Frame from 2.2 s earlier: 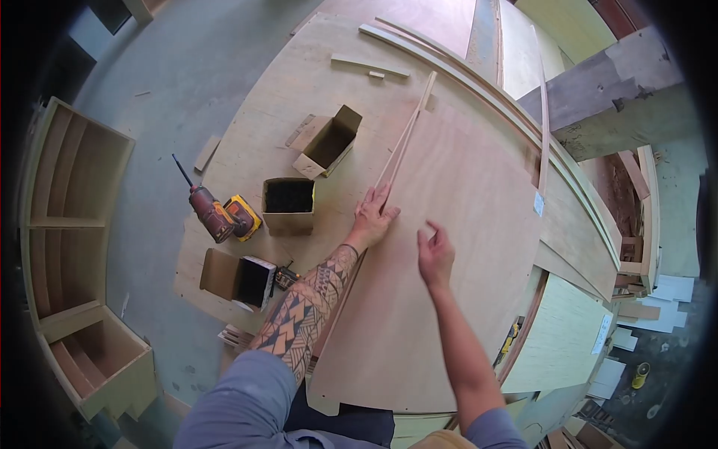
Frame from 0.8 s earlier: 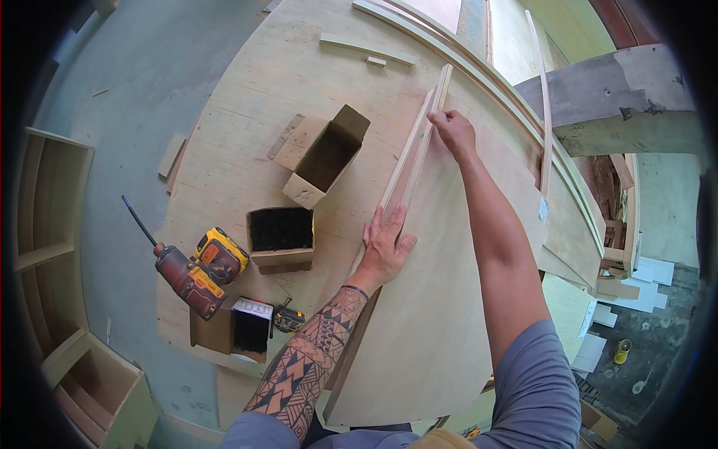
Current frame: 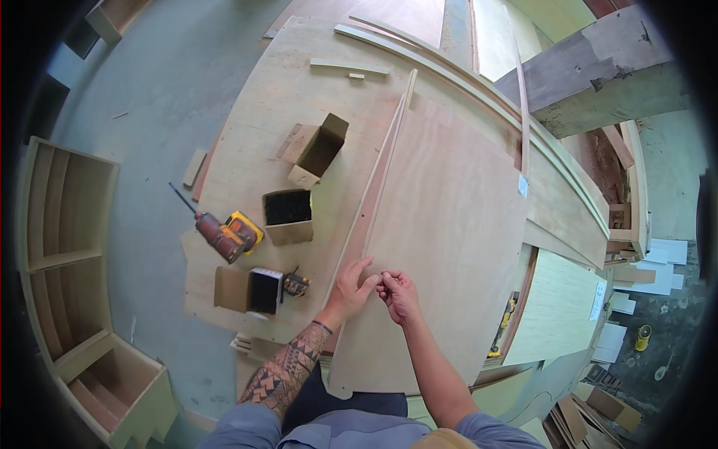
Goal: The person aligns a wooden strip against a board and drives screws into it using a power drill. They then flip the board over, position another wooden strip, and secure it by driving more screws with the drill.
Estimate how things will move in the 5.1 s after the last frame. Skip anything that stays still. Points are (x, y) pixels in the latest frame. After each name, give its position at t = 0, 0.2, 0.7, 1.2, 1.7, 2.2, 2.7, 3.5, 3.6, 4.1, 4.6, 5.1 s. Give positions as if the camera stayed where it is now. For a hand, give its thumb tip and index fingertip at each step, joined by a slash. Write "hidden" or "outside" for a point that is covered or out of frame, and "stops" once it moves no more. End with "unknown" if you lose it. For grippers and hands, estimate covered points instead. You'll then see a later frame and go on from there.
red and yellow cordless drill: (227, 236) (227, 236) (227, 236) (227, 236) (227, 236) (227, 236) (227, 236) (227, 236) (227, 236) (227, 236) (226, 236) (266, 132)
shorter wooden edge strip: (376, 213) (374, 214) (381, 200) (382, 195) (385, 189) (382, 198) stops
small black screw: hidden hidden hidden hidden hidden (395, 153) (310, 154) (165, 174) (165, 172) (166, 176) (165, 179) (345, 79)
left hand: (376, 282)/(368, 257) (373, 265)/(356, 242) (390, 200)/(381, 177) (387, 199)/(383, 177) (387, 198)/(384, 176) (395, 150)/(395, 139) (237, 112)/(241, 102) (166, 175)/(168, 179) (168, 174)/(170, 179) (170, 183)/(177, 183) (243, 226)/(221, 225) (279, 141)/(275, 133)
right hand: (386, 275)/(385, 274) (399, 252)/(394, 254) (394, 139)/(424, 122) (397, 122)/(417, 112) (400, 157)/(403, 146) (395, 151)/(399, 150) (391, 157)/(402, 145) stops

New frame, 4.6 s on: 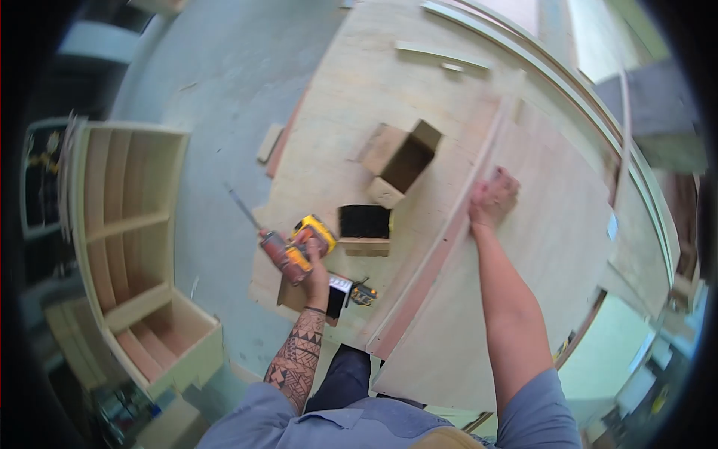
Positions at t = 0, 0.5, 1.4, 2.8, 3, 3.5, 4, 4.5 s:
red and yellow cordless drill: (294, 251) (339, 170) (495, 138) (551, 109) (548, 113) (534, 121) (326, 365) (364, 426)
small black screw: (227, 185) (442, 91) (541, 142) (561, 156) (559, 154) (550, 150) hidden hidden
left hand: (313, 240)/(290, 234) (355, 177)/(350, 164) (504, 151)/(490, 136) (552, 129)/(538, 120) (550, 132)/(536, 124) (544, 140)/(520, 134) (343, 363)/(337, 350) (361, 427)/(367, 415)

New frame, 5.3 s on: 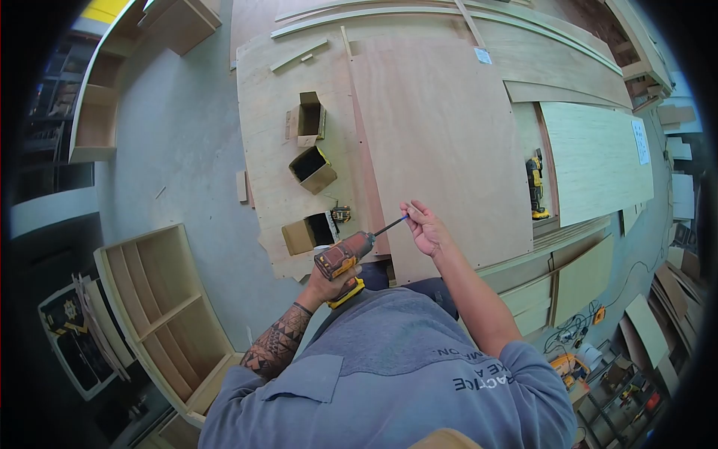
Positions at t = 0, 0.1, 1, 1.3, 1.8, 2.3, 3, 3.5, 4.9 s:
red and yellow cordless drill: (343, 262) (344, 259) (344, 172) (348, 168) (353, 154) (356, 149) (358, 156) (284, 299) (295, 290)
small black screw: (408, 213) (406, 210) (369, 147) stops
left hand: (360, 271)/(355, 255) (362, 269)/(356, 253) (360, 172)/(347, 178) (363, 170)/(351, 176) (366, 157)/(354, 166) (370, 150)/(360, 158) (372, 160)/(361, 169) (293, 296)/(289, 289) (304, 290)/(303, 281)
right hand: (410, 210)/(413, 201) (409, 206)/(410, 198) (426, 258)/(435, 232) (427, 262)/(437, 232) (427, 263)/(437, 233) (428, 263)/(436, 233) (429, 259)/(437, 231) (326, 241)/(322, 235) (363, 267)/(361, 259)

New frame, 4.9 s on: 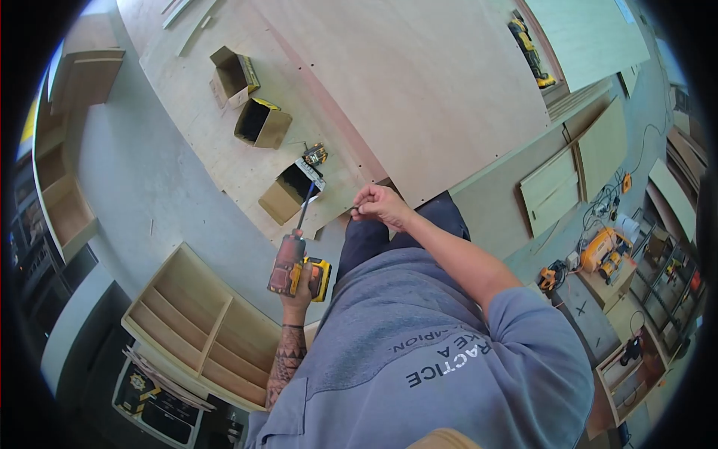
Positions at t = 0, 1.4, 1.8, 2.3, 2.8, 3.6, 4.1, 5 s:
red and yellow cordless drill: (294, 268) (394, 251) (409, 248) (413, 245) (415, 239) (414, 232) (368, 230) (337, 165)
small black screw: (355, 210) (420, 195) (419, 191) (418, 191) (451, 172) stops
small black screw: hidden hidden hidden hidden hidden hidden (378, 158) (349, 124)
left hand: (303, 265)/(299, 255) (396, 266)/(385, 249) (410, 263)/(396, 244) (415, 262)/(400, 246) (416, 254)/(402, 246) (416, 240)/(402, 235) (383, 233)/(366, 222) (351, 178)/(335, 176)
right hand: (359, 208)/(353, 199) (402, 198)/(397, 199) (403, 195)/(400, 195) (402, 197)/(397, 197) (440, 181)/(438, 182) (432, 177)/(432, 180) (381, 152)/(377, 158) (350, 124)/(343, 127)

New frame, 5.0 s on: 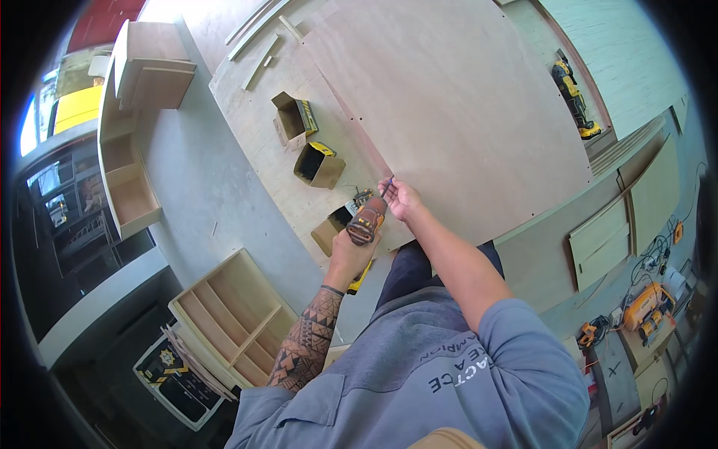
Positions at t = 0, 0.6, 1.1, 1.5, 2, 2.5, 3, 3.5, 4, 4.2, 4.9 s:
red and yellow cordless drill: (363, 227) (364, 213) (371, 208) (367, 208) (272, 245) (294, 218) (287, 220) stops
large plywood board: (449, 107) (449, 107) (449, 107) (450, 108) (449, 101) (437, 94) (431, 101) (328, 137) (336, 87) (411, 38) (450, 51)
shorter wooden edge strip: (292, 29) (292, 29) (292, 29) (298, 23) (274, 33) (253, 43) (207, 50) (195, 211) (319, 65) outside outside
long thin wooden strip: hidden hidden hidden hidden outside outside outside outside outside (162, 8) outside
small black screw: (361, 119) (361, 119) (361, 119) (361, 119) (351, 119) (327, 121) (317, 112) hidden hidden hidden hidden
small black screw: (449, 252) (449, 252) (449, 252) (473, 252) (434, 297) (353, 314) (347, 346) (316, 347) hidden hidden hidden
small black screw: (393, 177) (398, 175) (400, 173) (401, 173) (395, 172) (390, 169) (355, 172) (249, 203) hidden hidden hidden
left hand: (380, 234)/(368, 229) (378, 220)/(368, 211) (383, 214)/(373, 211) (383, 209)/(378, 209) (276, 233)/(275, 231) (302, 205)/(304, 210) (389, 220)/(394, 217) (294, 292)/(285, 275) (434, 317)/(380, 248) (444, 193)/(432, 173) (449, 197)/(425, 198)
right hand: (393, 177)/(387, 179) (407, 183)/(400, 186) (534, 217)/(547, 231) (554, 184)/(543, 187) (573, 187)/(560, 185) (583, 190)/(562, 186) (568, 195)/(544, 190) (469, 211)/(443, 214) (518, 172)/(474, 138) (548, 111)/(567, 70) (595, 50)/(597, 70)

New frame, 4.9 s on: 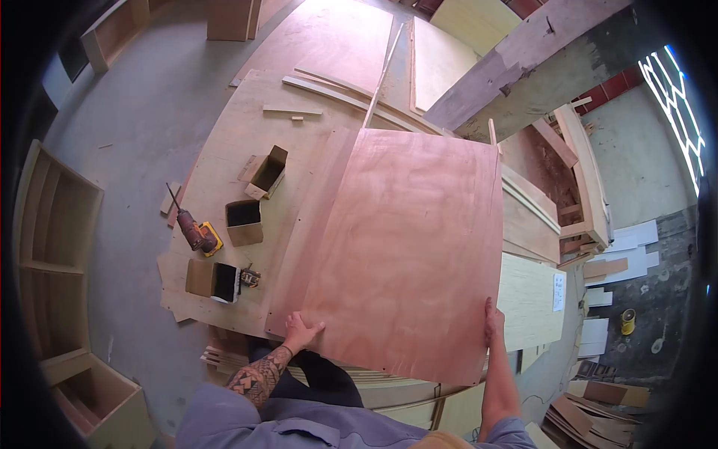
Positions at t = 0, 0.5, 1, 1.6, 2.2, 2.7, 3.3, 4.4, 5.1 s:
large plywood board: (409, 247) (364, 246) (357, 228) (352, 231) stops
shorter wooden edge strip: (499, 236) (453, 244) (441, 214) (419, 218) stops
long thin wooden strip: (375, 99) (358, 91) (340, 85) (328, 90) stops
left hand: (323, 327)/(302, 315) (279, 330)/(256, 316) (286, 324)/(267, 304) (241, 223)/(240, 215) (230, 289)/(227, 275) (228, 284)/(229, 280) (229, 281)/(230, 278) (221, 287)/(221, 282) (192, 268)/(178, 254)
right hand: (490, 297)/(480, 308) (422, 304)/(422, 314) (419, 297)/(424, 305) (325, 350)/(341, 343) (320, 353)/(320, 356) (314, 343)/(316, 343) (308, 346)/(312, 345) (282, 333)/(288, 332) (251, 292)/(247, 301)

